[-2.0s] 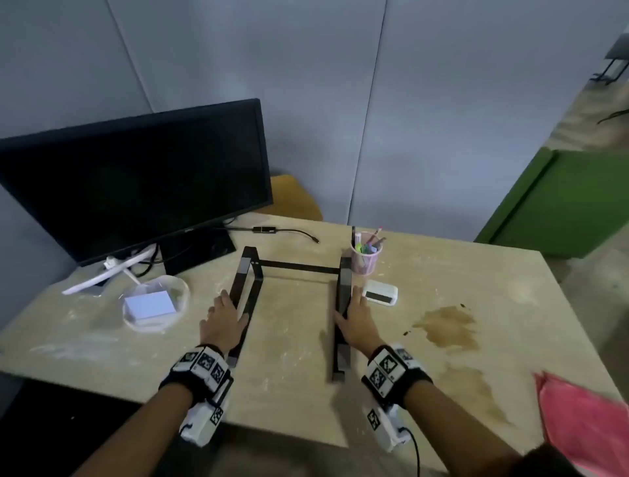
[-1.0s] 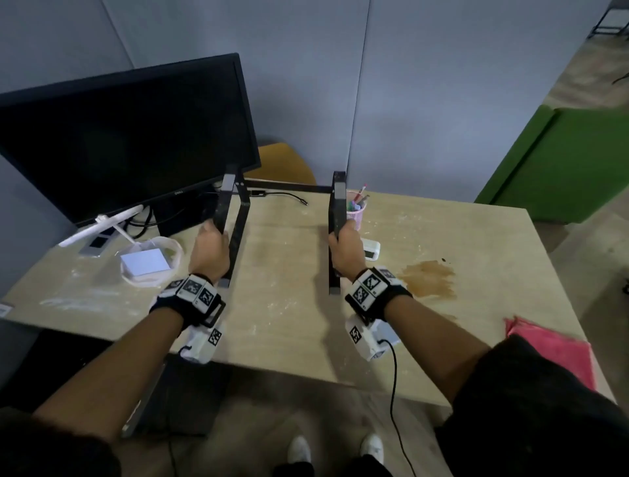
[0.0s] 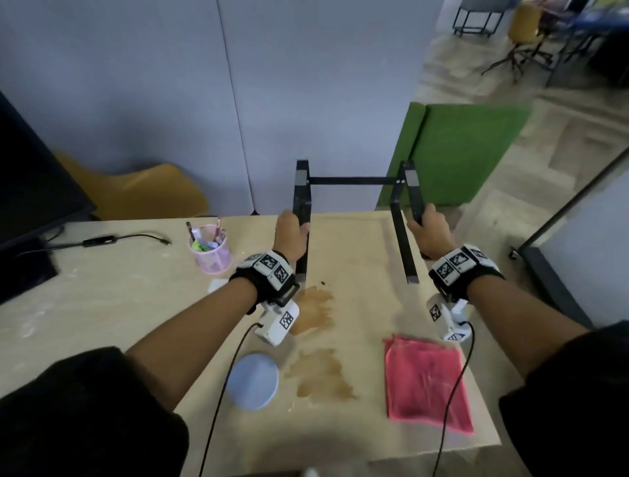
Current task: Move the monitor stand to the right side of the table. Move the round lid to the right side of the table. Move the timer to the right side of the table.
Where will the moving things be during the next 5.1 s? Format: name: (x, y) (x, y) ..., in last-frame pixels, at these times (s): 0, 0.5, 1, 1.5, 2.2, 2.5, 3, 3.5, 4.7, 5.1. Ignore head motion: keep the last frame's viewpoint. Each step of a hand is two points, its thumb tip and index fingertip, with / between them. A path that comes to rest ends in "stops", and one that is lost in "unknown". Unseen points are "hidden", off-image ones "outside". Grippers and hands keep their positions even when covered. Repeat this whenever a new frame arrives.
black metal monitor stand: (356, 208) (365, 213) (365, 219) stops
round pale blue lid: (253, 381) (253, 381) (253, 381) (253, 381) (247, 382) (246, 381) (332, 295) (362, 257) (370, 258) (370, 258)
white digital timer: (217, 285) (217, 285) (217, 285) (217, 285) (217, 285) (217, 285) (217, 285) (217, 285) (235, 291) (285, 287)
left hand: (306, 223)/(297, 225) (328, 226)/(319, 223) (331, 233)/(318, 229) (291, 278)/(286, 270) (215, 373)/(213, 342) (217, 371)/(214, 341) (237, 334)/(234, 310) (235, 345)/(236, 317) (224, 298)/(223, 284) (274, 301)/(274, 286)
right hand: (409, 219)/(421, 221) (414, 226)/(420, 225) (409, 228)/(418, 230) (376, 246)/(393, 230) (231, 410)/(248, 357) (233, 413)/(246, 356) (318, 312)/(334, 283) (356, 265)/(367, 248) (346, 294)/(345, 281) (314, 294)/(319, 269)

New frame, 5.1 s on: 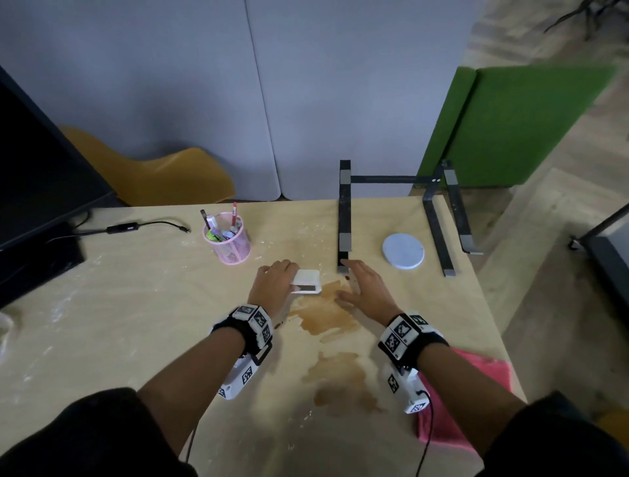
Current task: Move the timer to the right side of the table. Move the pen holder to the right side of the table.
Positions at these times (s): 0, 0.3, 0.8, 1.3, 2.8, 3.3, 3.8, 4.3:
white digital timer: (304, 282) (359, 278) (443, 275) (440, 279) (451, 286) stops
pink pen holder with pens: (228, 240) (228, 240) (228, 240) (228, 240) (245, 233) (297, 264) (422, 296) (429, 295)
left hand: (293, 297)/(292, 280) (353, 282)/(353, 269) (394, 328)/(388, 290) (388, 323)/(385, 289) (256, 238)/(233, 212) (305, 285)/(279, 233) (254, 368)/(244, 295) (243, 374)/(242, 300)
right hand: (337, 291)/(343, 263) (350, 289)/(355, 273) (440, 287)/(446, 274) (431, 285)/(442, 266) (319, 274)/(315, 256) (275, 287)/(298, 252) (392, 306)/(420, 284) (401, 308)/(425, 293)

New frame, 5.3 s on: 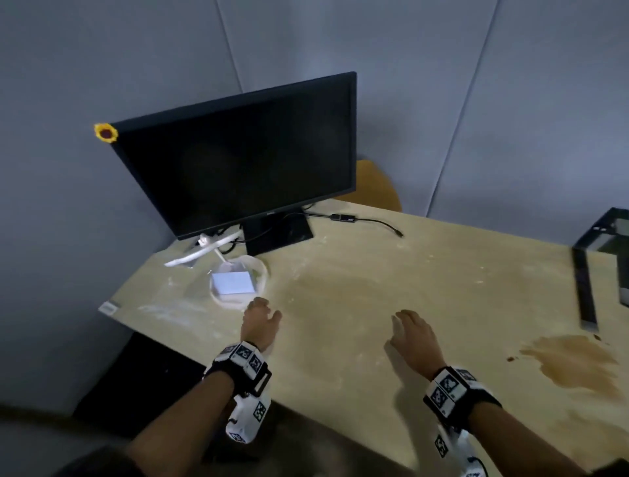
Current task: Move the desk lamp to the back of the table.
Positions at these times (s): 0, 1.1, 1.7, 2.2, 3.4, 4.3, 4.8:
pale pink desk lamp: (228, 270) (252, 274) (363, 260) (464, 239) (512, 213) (502, 224) (504, 223)
left hand: (278, 314)/(267, 306) (246, 270)/(251, 267) (343, 252)/(347, 248) (467, 237)/(468, 230) (451, 301)/(437, 258) (447, 304)/(436, 259) (453, 309)/(461, 276)
right hand: (391, 339)/(396, 315) (347, 318)/(352, 297) (359, 267)/(369, 238) (464, 257)/(469, 246) (498, 222)/(504, 222) (488, 245)/(499, 231) (509, 273)/(531, 250)

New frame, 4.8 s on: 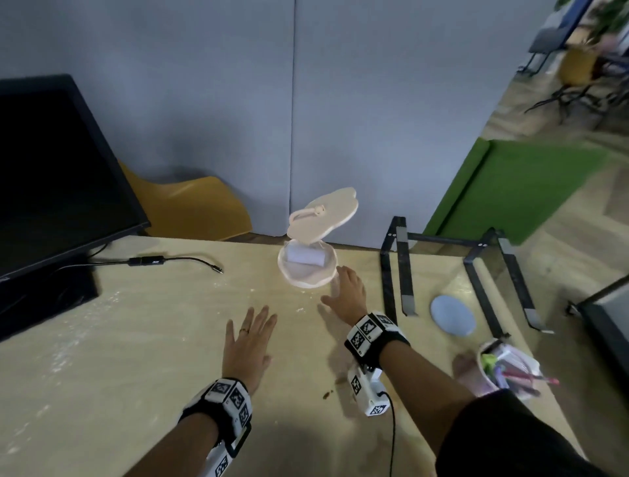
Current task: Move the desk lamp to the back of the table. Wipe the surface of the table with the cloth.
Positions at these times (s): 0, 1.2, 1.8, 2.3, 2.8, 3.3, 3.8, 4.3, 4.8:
red cleaning cloth: hidden outside outside outside outside outside outside (436, 439) (413, 381)
left hand: (271, 354)/(275, 312) outside outside (274, 451)/(271, 399) (269, 451)/(273, 397) (270, 449)/(274, 395) (276, 422)/(277, 381) (274, 407)/(288, 356) (272, 405)/(288, 355)
right hand: (322, 296)/(341, 267) outside outside outside/(518, 464) (435, 474)/(483, 474) (336, 438)/(382, 422) outside/(478, 463) (419, 396)/(457, 415) (401, 349)/(420, 351)

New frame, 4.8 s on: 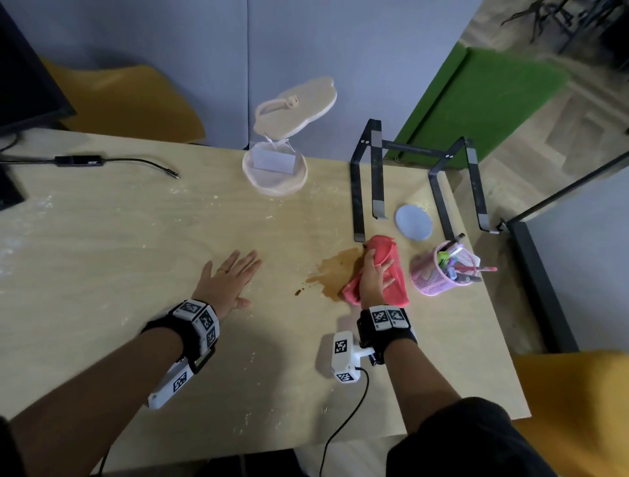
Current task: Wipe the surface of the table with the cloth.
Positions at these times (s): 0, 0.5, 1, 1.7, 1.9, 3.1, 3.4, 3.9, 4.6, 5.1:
red cleaning cloth: (378, 272) (356, 273) (310, 297) (358, 277) (333, 285) (328, 195) (323, 202) (289, 218) (327, 199) (273, 225)
left hand: (246, 302)/(259, 258) (245, 301)/(259, 257) (248, 301)/(260, 258) (239, 294)/(243, 250) (238, 292)/(242, 248) (233, 329)/(238, 268) (230, 331)/(237, 268) (235, 324)/(238, 264) (193, 269)/(182, 226) (165, 279)/(164, 236)
right hand: (367, 248)/(383, 251) (328, 270)/(330, 251) (280, 291)/(284, 270) (350, 253)/(341, 268) (300, 281)/(321, 260) (312, 174)/(329, 175) (296, 191)/(312, 184) (256, 213)/(272, 192) (341, 186)/(328, 194) (241, 234)/(254, 209)

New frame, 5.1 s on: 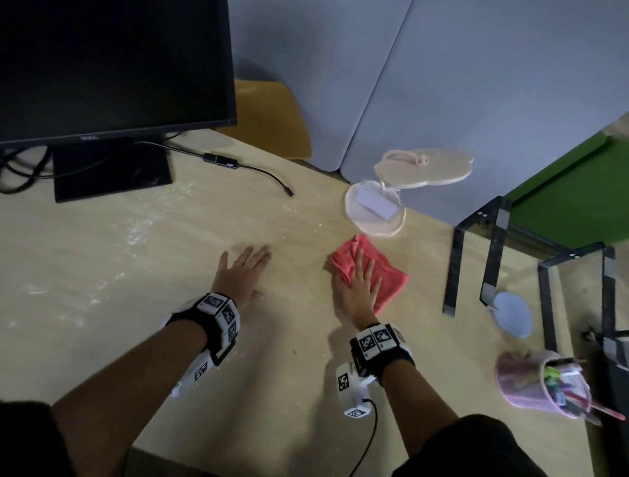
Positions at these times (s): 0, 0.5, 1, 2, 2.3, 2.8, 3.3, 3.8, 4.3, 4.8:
red cleaning cloth: (369, 271) (344, 286) (313, 336) (373, 470) outside (300, 453) (264, 382) (184, 380) (153, 444) (264, 381)
left hand: (257, 290)/(269, 250) (257, 291)/(268, 251) (262, 297)/(271, 259) (259, 424)/(277, 357) (259, 430)/(278, 358) (212, 426)/(224, 339) (128, 431)/(159, 321) (128, 430)/(150, 322) (116, 448)/(155, 326) (148, 404)/(170, 304)
right hand: (337, 270)/(354, 249) (311, 290)/(325, 265) (277, 352)/(293, 315) outside/(355, 430) (299, 459)/(347, 439) (254, 410)/(305, 411) (213, 353)/(264, 349) (126, 412)/(158, 360) (141, 456)/(140, 445) (285, 360)/(281, 365)

